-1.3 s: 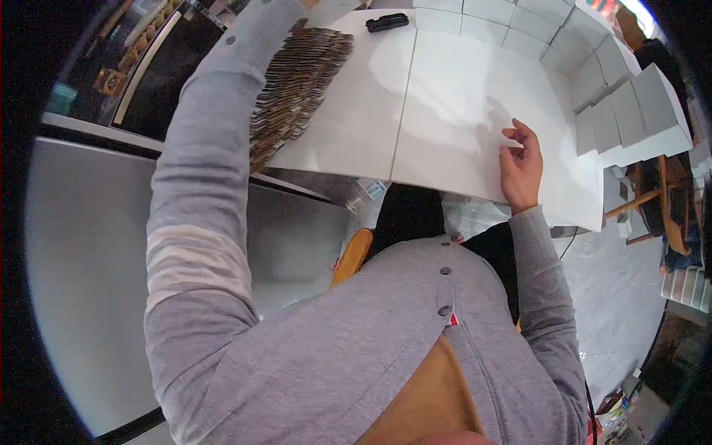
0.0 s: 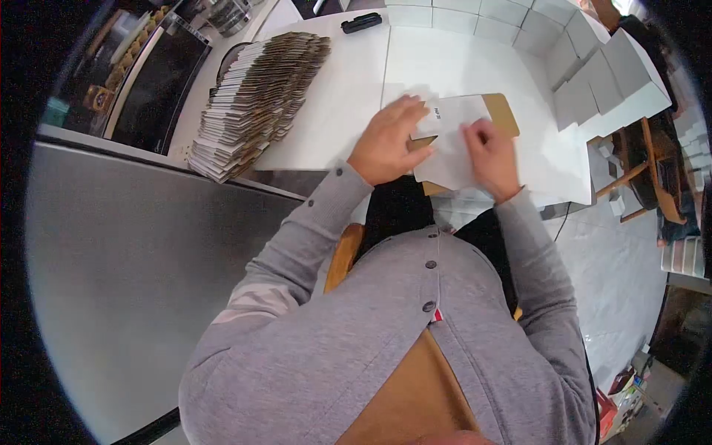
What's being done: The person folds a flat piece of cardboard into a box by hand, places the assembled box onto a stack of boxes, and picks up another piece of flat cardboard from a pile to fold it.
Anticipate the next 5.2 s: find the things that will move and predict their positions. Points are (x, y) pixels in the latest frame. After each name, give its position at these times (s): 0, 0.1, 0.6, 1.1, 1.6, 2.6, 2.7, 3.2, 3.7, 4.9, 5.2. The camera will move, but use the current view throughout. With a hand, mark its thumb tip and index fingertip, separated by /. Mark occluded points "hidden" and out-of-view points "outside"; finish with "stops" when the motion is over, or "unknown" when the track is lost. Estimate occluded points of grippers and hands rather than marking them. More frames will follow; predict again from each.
flat white and brown cardboard box blank: (456, 140) (457, 135) (461, 124) stops
left hand: (430, 147)/(423, 115) (443, 150)/(441, 113) (452, 141)/(443, 110) (452, 140)/(443, 110) (451, 140)/(443, 110) (448, 140)/(440, 111) stops
right hand: (467, 130)/(471, 139) (450, 149)/(449, 160) (465, 140)/(461, 151) (471, 140)/(467, 151) (478, 144)/(472, 154) (465, 143)/(463, 158) (475, 138)/(471, 152) (470, 142)/(467, 157) (457, 148)/(458, 164) (460, 150)/(460, 164) (467, 146)/(466, 159)

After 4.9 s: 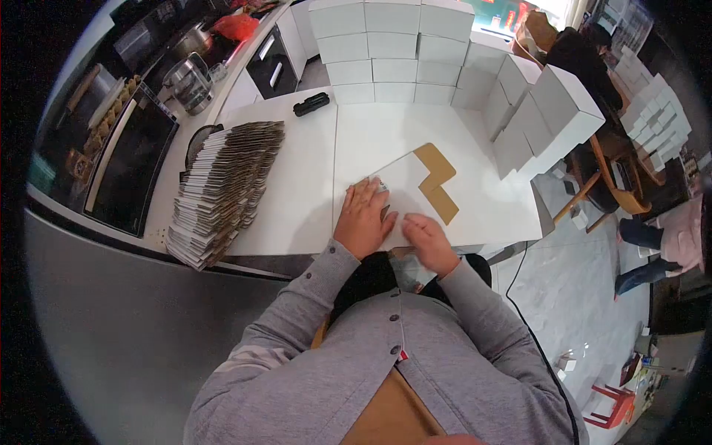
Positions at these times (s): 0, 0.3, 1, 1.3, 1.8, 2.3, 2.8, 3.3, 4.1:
right hand: (405, 225)/(407, 237) (411, 220)/(412, 232) (400, 228)/(401, 239) (422, 212)/(423, 225) (417, 215)/(419, 228) (408, 221)/(408, 232) (396, 229)/(398, 242) (399, 226)/(400, 240) (408, 221)/(404, 231)

